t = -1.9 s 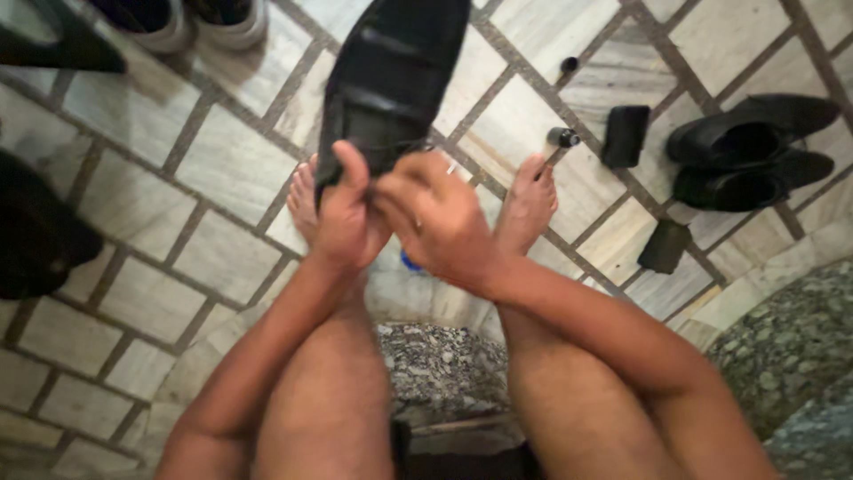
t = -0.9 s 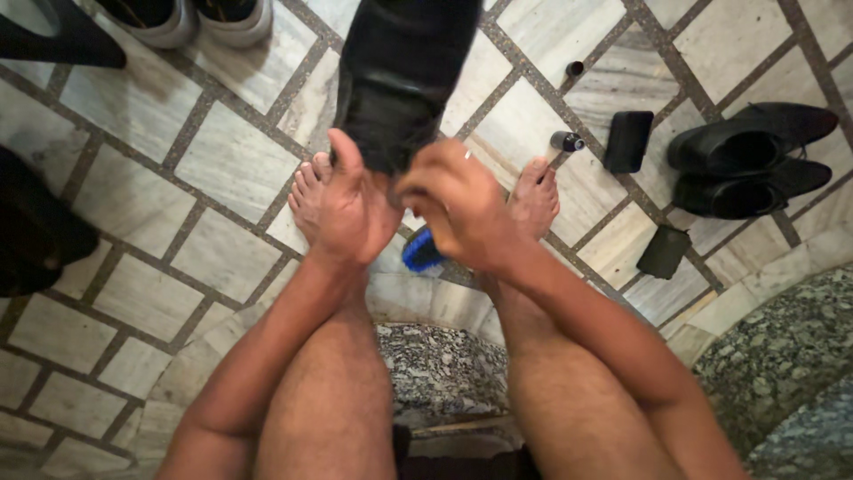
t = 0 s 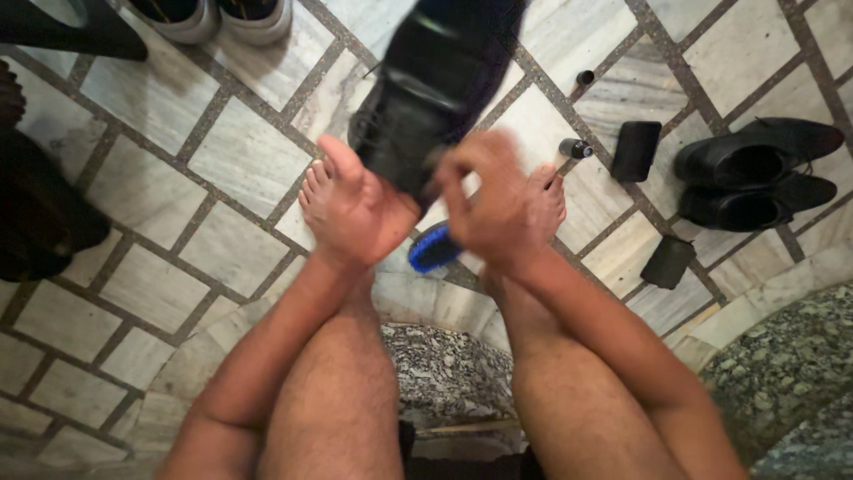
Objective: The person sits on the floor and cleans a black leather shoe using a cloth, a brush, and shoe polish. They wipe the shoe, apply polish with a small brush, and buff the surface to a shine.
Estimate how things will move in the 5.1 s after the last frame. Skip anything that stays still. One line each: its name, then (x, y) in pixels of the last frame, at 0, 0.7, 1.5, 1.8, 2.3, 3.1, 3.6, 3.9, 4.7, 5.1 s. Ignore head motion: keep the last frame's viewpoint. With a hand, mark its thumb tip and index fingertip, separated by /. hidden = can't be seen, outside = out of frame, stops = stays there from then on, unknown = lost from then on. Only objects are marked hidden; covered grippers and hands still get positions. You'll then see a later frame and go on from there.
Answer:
black leather lace-up shoe: (433, 91) (419, 100) (403, 145) (383, 167) (390, 189) (399, 196) (396, 193) stops
small grey-brown polishing sponge: (435, 163) (567, 100) (482, 122) (455, 158) (413, 213) (438, 238) (470, 212) (510, 203) (447, 189) (424, 216)
left hand: (394, 176)/(343, 148) (374, 159)/(365, 160) (393, 193)/(353, 149) (424, 249)/(427, 167) (449, 256)/(457, 214) (438, 247)/(406, 164) (454, 254)/(435, 167) (453, 252)/(435, 168) (450, 252)/(416, 167) (351, 186)/(308, 148)
right hand: (443, 171)/(447, 163) (573, 109)/(587, 107) (473, 122)/(480, 114) (486, 123)/(482, 120) (450, 239)/(427, 234) (470, 273)/(457, 261) (488, 222)/(492, 217) (544, 204)/(533, 192) (466, 203)/(461, 196) (414, 254)/(393, 243)

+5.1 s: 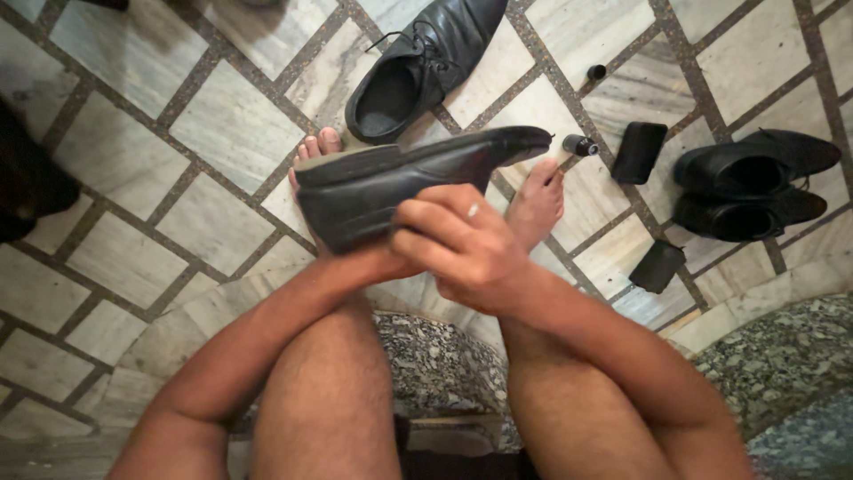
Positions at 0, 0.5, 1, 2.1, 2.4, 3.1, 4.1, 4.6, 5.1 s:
black leather lace-up shoe: (407, 180) (400, 179) (390, 161) (413, 139) (423, 110) (518, 79) (437, 113) (414, 98) (363, 106)
small grey-brown polishing sponge: (453, 206) (421, 238) hidden hidden (448, 148) (581, 155) (449, 82) hidden hidden
left hand: (364, 165)/(328, 121) (445, 210)/(376, 137) (437, 208)/(388, 136) (401, 188)/(353, 148) (455, 189)/(458, 176) (425, 201)/(448, 150) (384, 120)/(447, 108) (368, 95)/(422, 90) (283, 75)/(345, 54)
right hand: (439, 245)/(421, 232) (463, 214)/(453, 206) (425, 228)/(406, 214) (339, 247)/(321, 223) (463, 155)/(463, 149) (609, 164)/(611, 140) (453, 110)/(459, 98) (436, 192)/(422, 177) (421, 236)/(421, 227)

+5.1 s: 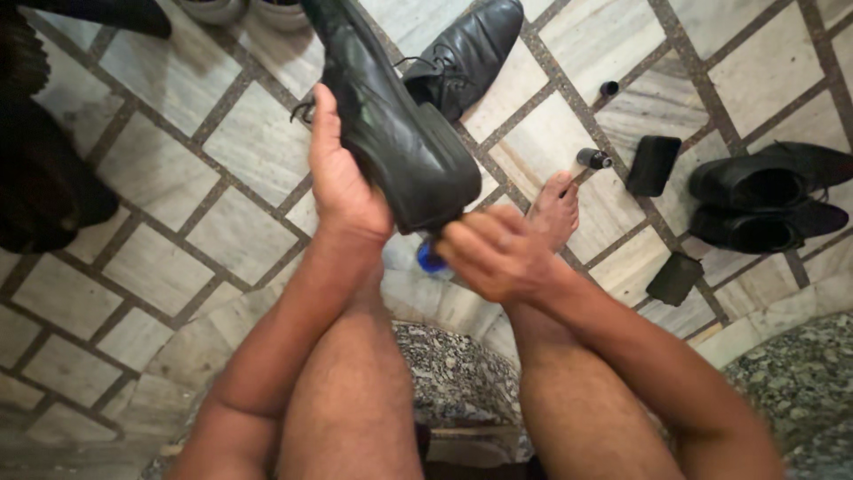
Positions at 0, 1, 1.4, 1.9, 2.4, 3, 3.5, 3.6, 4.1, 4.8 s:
black leather lace-up shoe: (386, 120) (351, 114) (429, 111) (463, 106) (477, 135) (494, 190) (482, 228) (466, 220) (487, 167) (232, 123)
small grey-brown polishing sponge: hidden (446, 192) (458, 185) (528, 83) (602, 103) (693, 127) (554, 152) (565, 171) (620, 262) (611, 255)
left hand: (315, 91)/(371, 72) (272, 113)/(327, 73) (399, 206)/(358, 155) (493, 219)/(485, 164) (517, 227)/(504, 165) (505, 262)/(511, 216) (509, 286)/(516, 248) (509, 295)/(517, 260) (500, 238)/(491, 197) (266, 158)/(251, 160)
right hand: (440, 243)/(439, 234) (451, 198)/(450, 197) (472, 184)/(472, 180) (536, 85)/(542, 87) (556, 148)/(559, 150) (723, 130)/(724, 138) (550, 179)/(550, 173) (490, 203)/(484, 195) (663, 271)/(643, 256) (561, 175)/(549, 189)

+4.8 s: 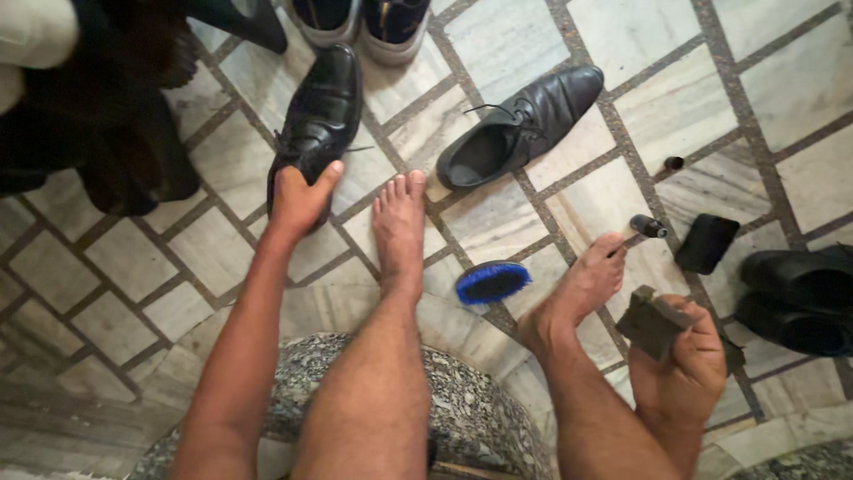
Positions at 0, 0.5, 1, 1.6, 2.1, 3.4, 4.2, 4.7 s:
black leather lace-up shoe: (317, 131) (288, 128) (288, 126) (341, 154) (438, 202) (460, 205) (460, 209) (451, 215)
small grey-brown polishing sponge: (653, 323) (656, 319) (649, 310) (632, 298) (524, 168) (520, 185) hidden hidden
left hand: (339, 167)/(323, 166) (308, 174)/(289, 171) (243, 137)/(273, 121) (290, 160)/(336, 140) (415, 205)/(455, 187) (401, 209)/(458, 187) (397, 211)/(444, 182) (441, 226)/(415, 176)
right hand: (615, 235)/(598, 246) (614, 235)/(598, 244) (611, 232)/(599, 242) (665, 302)/(659, 288) (516, 195)/(518, 187) (516, 194)/(534, 162) (477, 269)/(456, 246) (536, 197)/(522, 171)

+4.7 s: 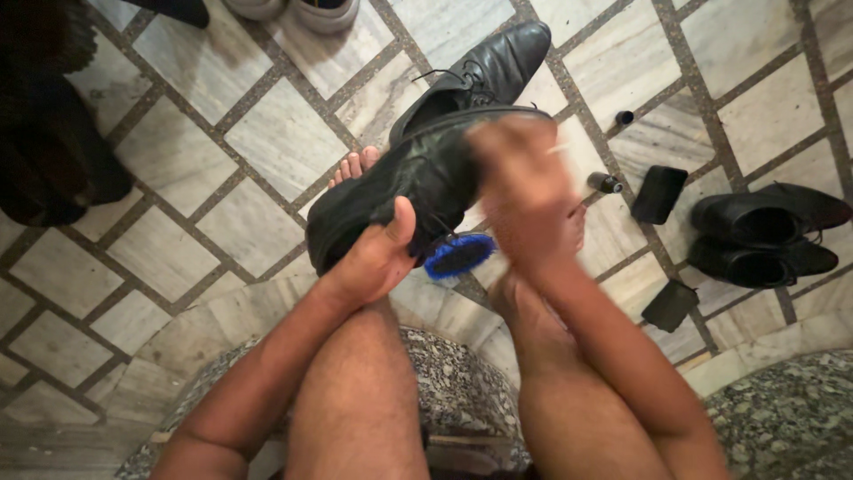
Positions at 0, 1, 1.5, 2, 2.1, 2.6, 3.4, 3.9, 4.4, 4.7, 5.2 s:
black leather lace-up shoe: (411, 184) (377, 137) (238, 125) (215, 94) stops
black leather lace-up shoe: (473, 83) (473, 83) (473, 83) (473, 83) (473, 83) (499, 92) (472, 89) (482, 141) (472, 151) (474, 150) (481, 168)
small grey-brown polishing sponge: hidden (473, 152) (473, 152) (529, 139) (541, 144) (665, 243) (635, 225) (610, 209) hidden hidden hidden
small black shoe polish bottle: (604, 183) (604, 183) (604, 183) (604, 183) (604, 183) (604, 183) (603, 188) (578, 208) (550, 157) (539, 145) (532, 158)
left hand: (401, 198)/(367, 147) (310, 149)/(353, 125) (172, 140)/(200, 110) (202, 127)/(184, 114) (256, 126)/(238, 111) (483, 124)/(476, 117) (457, 92)/(473, 83) (438, 161)/(466, 157) (448, 135)/(479, 138) (448, 139)/(478, 147) (467, 164)/(465, 174)
right hand: (496, 156)/(479, 130) (547, 171)/(547, 159) (563, 155)/(576, 138) (520, 157)/(528, 129) (522, 163)/(533, 134) (675, 243)/(648, 234) (602, 184)/(608, 173) (558, 223)/(571, 175) (554, 167)/(566, 147) (543, 154)/(549, 138) (527, 160)/(537, 142)

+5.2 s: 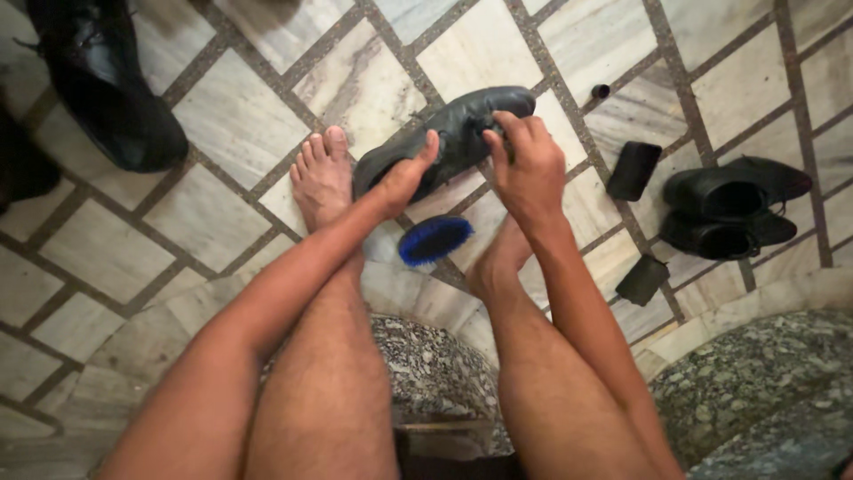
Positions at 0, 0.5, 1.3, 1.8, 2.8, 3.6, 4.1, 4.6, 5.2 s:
black leather lace-up shoe: (444, 140) (441, 142) (438, 143) (440, 139) (440, 135) (438, 108) (432, 105) stops
small black shoe polish bottle: (493, 129) (508, 137) (529, 136) (518, 137) (515, 129) (473, 142) (470, 127) (449, 150) (411, 172)
left hand: (428, 136)/(430, 146) (421, 134)/(426, 147) (408, 120)/(431, 132) (411, 123)/(423, 139) (414, 117)/(426, 134) (381, 67)/(446, 93) (372, 62)/(440, 85) stops
right hand: (486, 132)/(496, 112) (509, 145)/(519, 131) (519, 143)/(535, 129) (509, 147)/(527, 130) (527, 120)/(531, 117) (470, 139)/(476, 129) (464, 132)/(480, 113) (432, 161)/(453, 129) (413, 197)/(405, 168)

